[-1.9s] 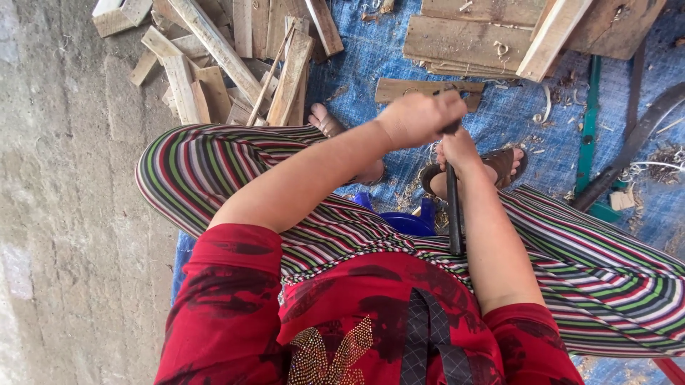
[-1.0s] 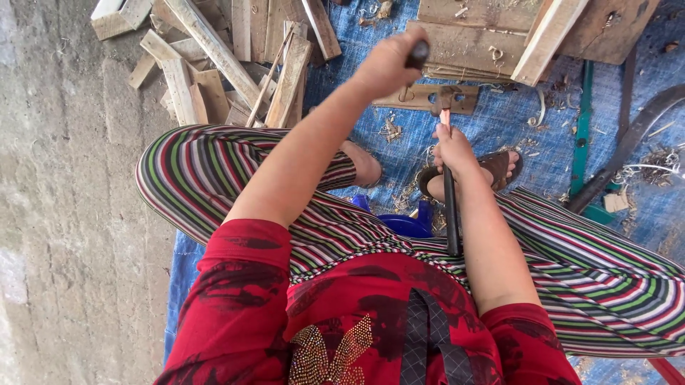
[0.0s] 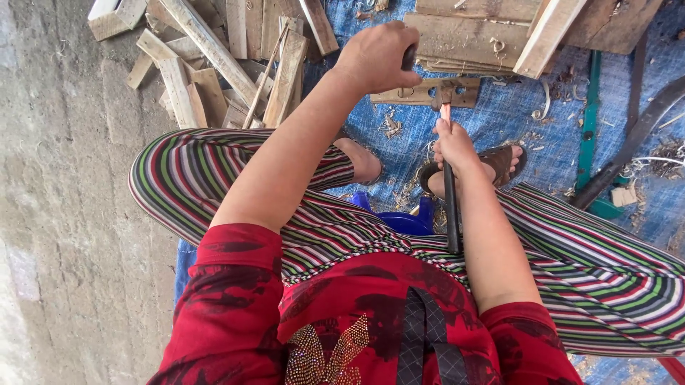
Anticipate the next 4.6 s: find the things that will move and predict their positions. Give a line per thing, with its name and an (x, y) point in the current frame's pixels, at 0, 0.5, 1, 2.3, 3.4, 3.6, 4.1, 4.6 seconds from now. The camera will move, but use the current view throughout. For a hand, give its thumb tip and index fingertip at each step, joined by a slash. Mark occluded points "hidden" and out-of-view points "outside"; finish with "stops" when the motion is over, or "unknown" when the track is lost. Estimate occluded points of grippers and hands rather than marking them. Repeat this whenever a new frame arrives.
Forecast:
chisel with dark wooden handle: (408, 62) (354, 93) (350, 99) (387, 39) (409, 58) (409, 58) (406, 56) (413, 56)
left hand: (412, 76)/(402, 54) (327, 112)/(324, 92) (331, 100)/(320, 95) (396, 39)/(389, 14) (424, 55)/(400, 45) (424, 53)/(399, 44) (422, 50)/(395, 46) (422, 65)/(410, 35)

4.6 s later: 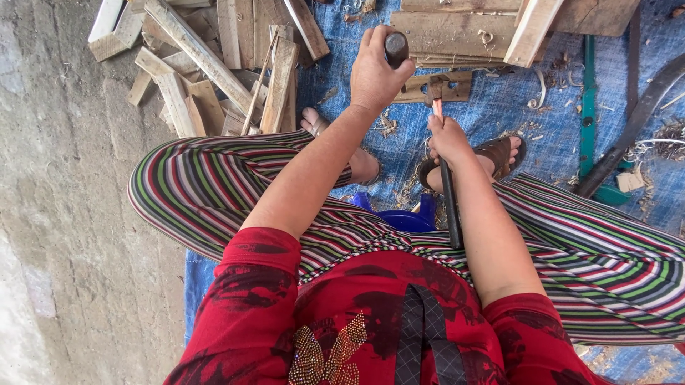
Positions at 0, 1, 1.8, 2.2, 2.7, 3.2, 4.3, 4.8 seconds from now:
chisel with dark wooden handle: (397, 56) (409, 69) (421, 85) (419, 83) (413, 76) (414, 75) (417, 91) (417, 89)
claw hammer with black grip: (444, 160) (459, 166) (465, 144) (471, 151) (462, 158) (462, 158) (449, 165) (462, 155)
left hand: (407, 63)/(393, 35) (420, 76)/(409, 53) (431, 91)/(418, 70) (420, 95)/(417, 70) (415, 90)/(412, 64) (416, 91)/(413, 61) (417, 107)/(418, 83) (410, 104)/(417, 81)
right hand: (434, 116)/(430, 130) (447, 117)/(438, 123) (451, 148)/(445, 119) (473, 112)/(454, 114) (459, 114)/(445, 120) (455, 115)/(445, 120) (432, 133)/(431, 122) (457, 157)/(447, 128)

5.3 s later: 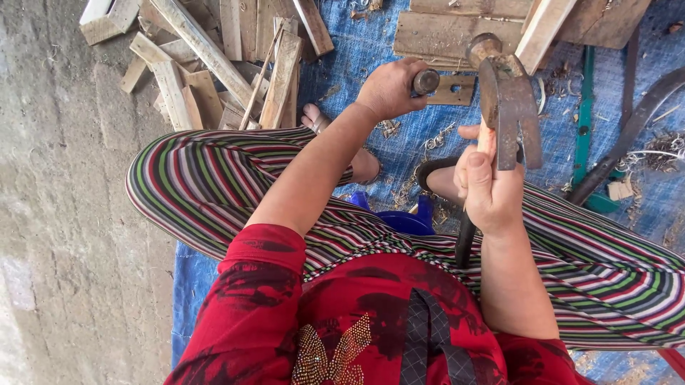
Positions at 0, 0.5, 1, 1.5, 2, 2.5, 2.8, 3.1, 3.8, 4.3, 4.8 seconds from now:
chisel with dark wooden handle: (423, 83) (421, 80) (420, 78) (423, 81) (423, 82) (408, 67) (414, 67) (379, 42) (410, 65) (414, 69) (418, 79)
claw hammer with black grip: (481, 160) (481, 161) (478, 161) (469, 151) (458, 154) (451, 169) (445, 160) stops
left hand: (419, 97)/(425, 77) (419, 95)/(423, 69) (418, 93)/(422, 69) (421, 91)/(421, 72) (419, 95)/(422, 74) (412, 85)/(409, 67) (417, 86)/(416, 65) (388, 48)/(382, 43) (410, 85)/(414, 59) (410, 87)/(418, 65) (413, 97)/(420, 79)
right hand: (477, 152)/(480, 114) (479, 152)/(475, 119) (476, 149)/(478, 109) (463, 148)/(449, 125) (445, 140)/(444, 124) (441, 124)/(433, 133) (438, 115)/(431, 127) stops

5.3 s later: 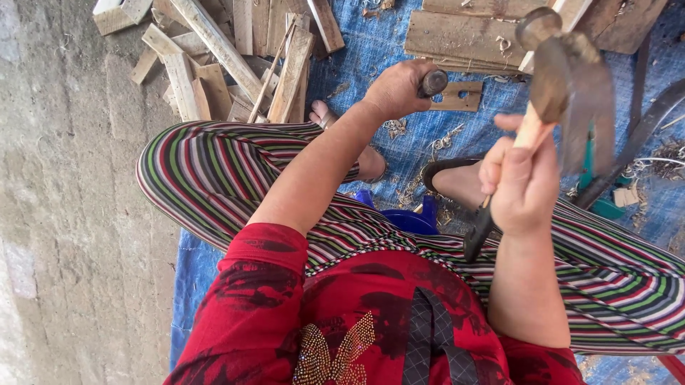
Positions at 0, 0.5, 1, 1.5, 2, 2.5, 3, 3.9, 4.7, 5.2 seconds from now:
chisel with dark wooden handle: (430, 84) (429, 85) (430, 86) (441, 66) (402, 91) (386, 85) (400, 88) hidden (412, 52) (423, 58)
claw hammer with black grip: (516, 155) (485, 162) (465, 165) (463, 171) (448, 165) stops
left hand: (422, 103)/(434, 82) (422, 104)/(434, 81) (423, 103)/(437, 82) (441, 75)/(437, 62) (388, 79)/(385, 77) (376, 89)/(365, 77) (391, 75)/(386, 67) (435, 89)/(435, 84) (415, 54)/(414, 32) (425, 64)/(428, 42)
right hand: (519, 144)/(503, 120) (482, 157)/(468, 130) (452, 144)/(456, 119) (460, 123)/(447, 132) (439, 119)/(430, 132) stops

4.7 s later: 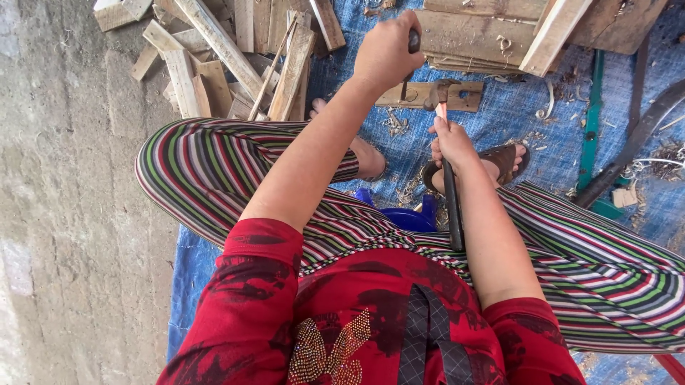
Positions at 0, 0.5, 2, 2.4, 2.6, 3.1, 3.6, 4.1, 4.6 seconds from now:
chisel with dark wooden handle: (411, 53) (421, 59) (429, 78) (426, 84) (430, 81) (427, 99) (405, 156) (400, 161) (414, 156)
claw hammer with black grip: (446, 164) (448, 164) (470, 169) (465, 180) (477, 182) (455, 166) (449, 162) (459, 167) (463, 176)
left hand: (414, 55)/(413, 33) (423, 65)/(427, 43) (429, 95)/(430, 80) (427, 99)/(429, 82) (430, 103)/(430, 80) (422, 115)/(431, 94) (405, 165)/(409, 168) (405, 169)/(405, 175) (411, 152)/(420, 153)
right hand: (439, 119)/(431, 131) (439, 118)/(431, 131) (449, 117)/(435, 121) (447, 129)/(442, 117) (468, 128)/(447, 134) (442, 114)/(432, 126) (432, 116)/(426, 128) (435, 116)/(430, 127) (437, 125)/(437, 132)

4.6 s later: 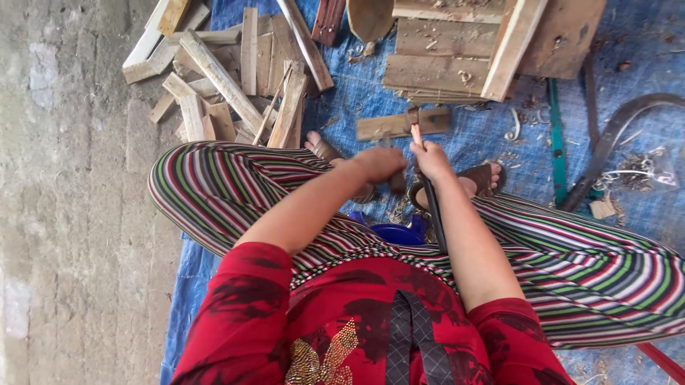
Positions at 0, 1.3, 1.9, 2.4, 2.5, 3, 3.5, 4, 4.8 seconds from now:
chisel with dark wooden handle: (394, 171) outside (357, 6) outside outside outside outside outside outside
claw hammer with black grip: (427, 178) (456, 186) stops
thin wooden slats with holes, stacked: (402, 125) (397, 136) (406, 131) (602, 27) (596, 28) (597, 37) (584, 37) (605, 14) (467, 66)
left hand: (391, 168)/(400, 169) outside outside outside outside (539, 1)/outside (518, 3)/outside outside (483, 6)/outside
right hand: (413, 143)/(415, 149) (393, 141)/(384, 124) (404, 146)/(404, 135) (541, 30)/(531, 7) (543, 0)/outside (535, 5)/outside (537, 9)/outside (540, 23)/outside (444, 86)/(449, 62)

